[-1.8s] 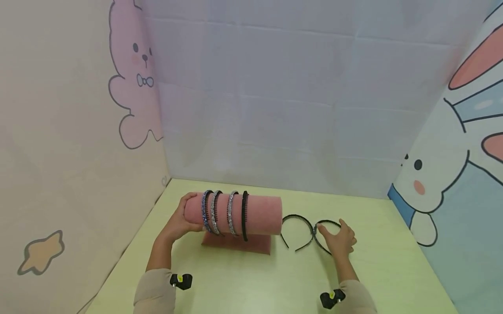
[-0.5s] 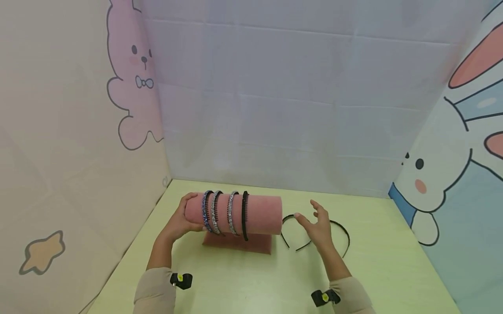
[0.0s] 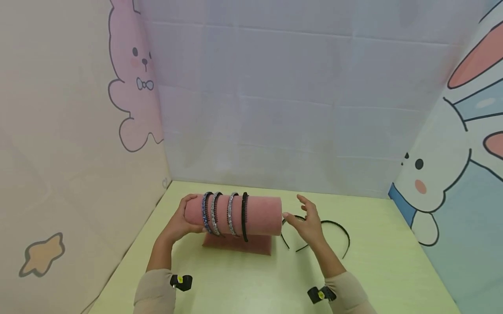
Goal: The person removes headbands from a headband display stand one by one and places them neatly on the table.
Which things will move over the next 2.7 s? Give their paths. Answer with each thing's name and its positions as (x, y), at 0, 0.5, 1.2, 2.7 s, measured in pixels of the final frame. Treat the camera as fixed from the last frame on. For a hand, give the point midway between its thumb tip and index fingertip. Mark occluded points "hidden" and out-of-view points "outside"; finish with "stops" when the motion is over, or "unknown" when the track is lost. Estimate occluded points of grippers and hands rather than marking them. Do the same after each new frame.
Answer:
right hand: (290, 204) (277, 199) (260, 196) (239, 204)

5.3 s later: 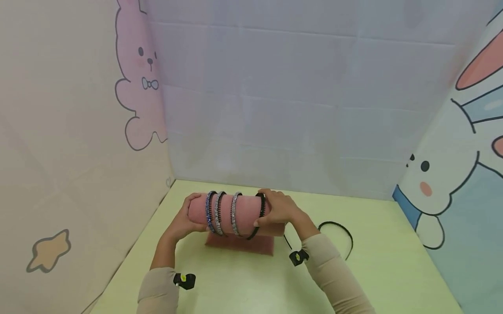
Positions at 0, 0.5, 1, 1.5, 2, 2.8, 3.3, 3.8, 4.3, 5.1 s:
thick black toothed headband: (262, 214) (266, 214) (270, 213) (274, 213) (278, 214) (278, 214) (281, 214) (281, 214) (284, 214) (290, 215)
right hand: (255, 207) (261, 206) (266, 207) (268, 207) (272, 206) (273, 207) (274, 206) (275, 207) (276, 206) (282, 208)

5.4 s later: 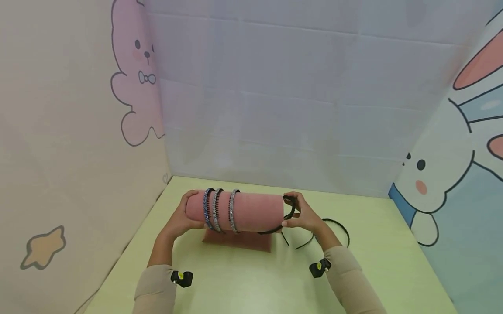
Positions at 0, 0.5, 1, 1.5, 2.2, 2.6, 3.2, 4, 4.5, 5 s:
thick black toothed headband: (292, 213) (297, 216) (302, 220) (307, 226) (317, 227) (326, 229) (337, 231) (354, 241) (364, 245) (368, 248)
right hand: (283, 207) (291, 213) (300, 215) (308, 216) (320, 216) (327, 215) (340, 221) (355, 231) (365, 233) (369, 235)

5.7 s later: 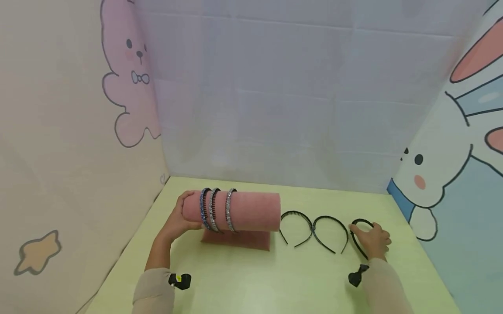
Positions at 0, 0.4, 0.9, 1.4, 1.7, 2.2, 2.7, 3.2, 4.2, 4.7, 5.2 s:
right hand: (362, 224) (360, 231) (361, 230) (362, 234) (365, 232) (368, 233) (369, 232) (368, 229) (344, 222) (329, 215) (311, 210)

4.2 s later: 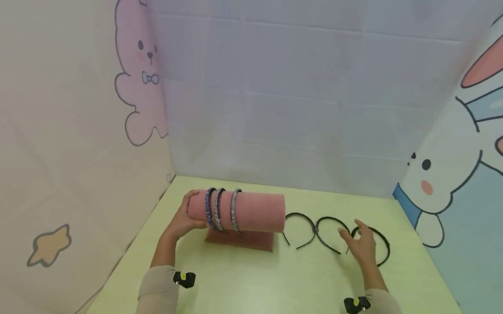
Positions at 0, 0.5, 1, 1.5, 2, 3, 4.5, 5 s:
right hand: (348, 225) (333, 218) (315, 212) (297, 205) (280, 199) (255, 192) (236, 194) (232, 196)

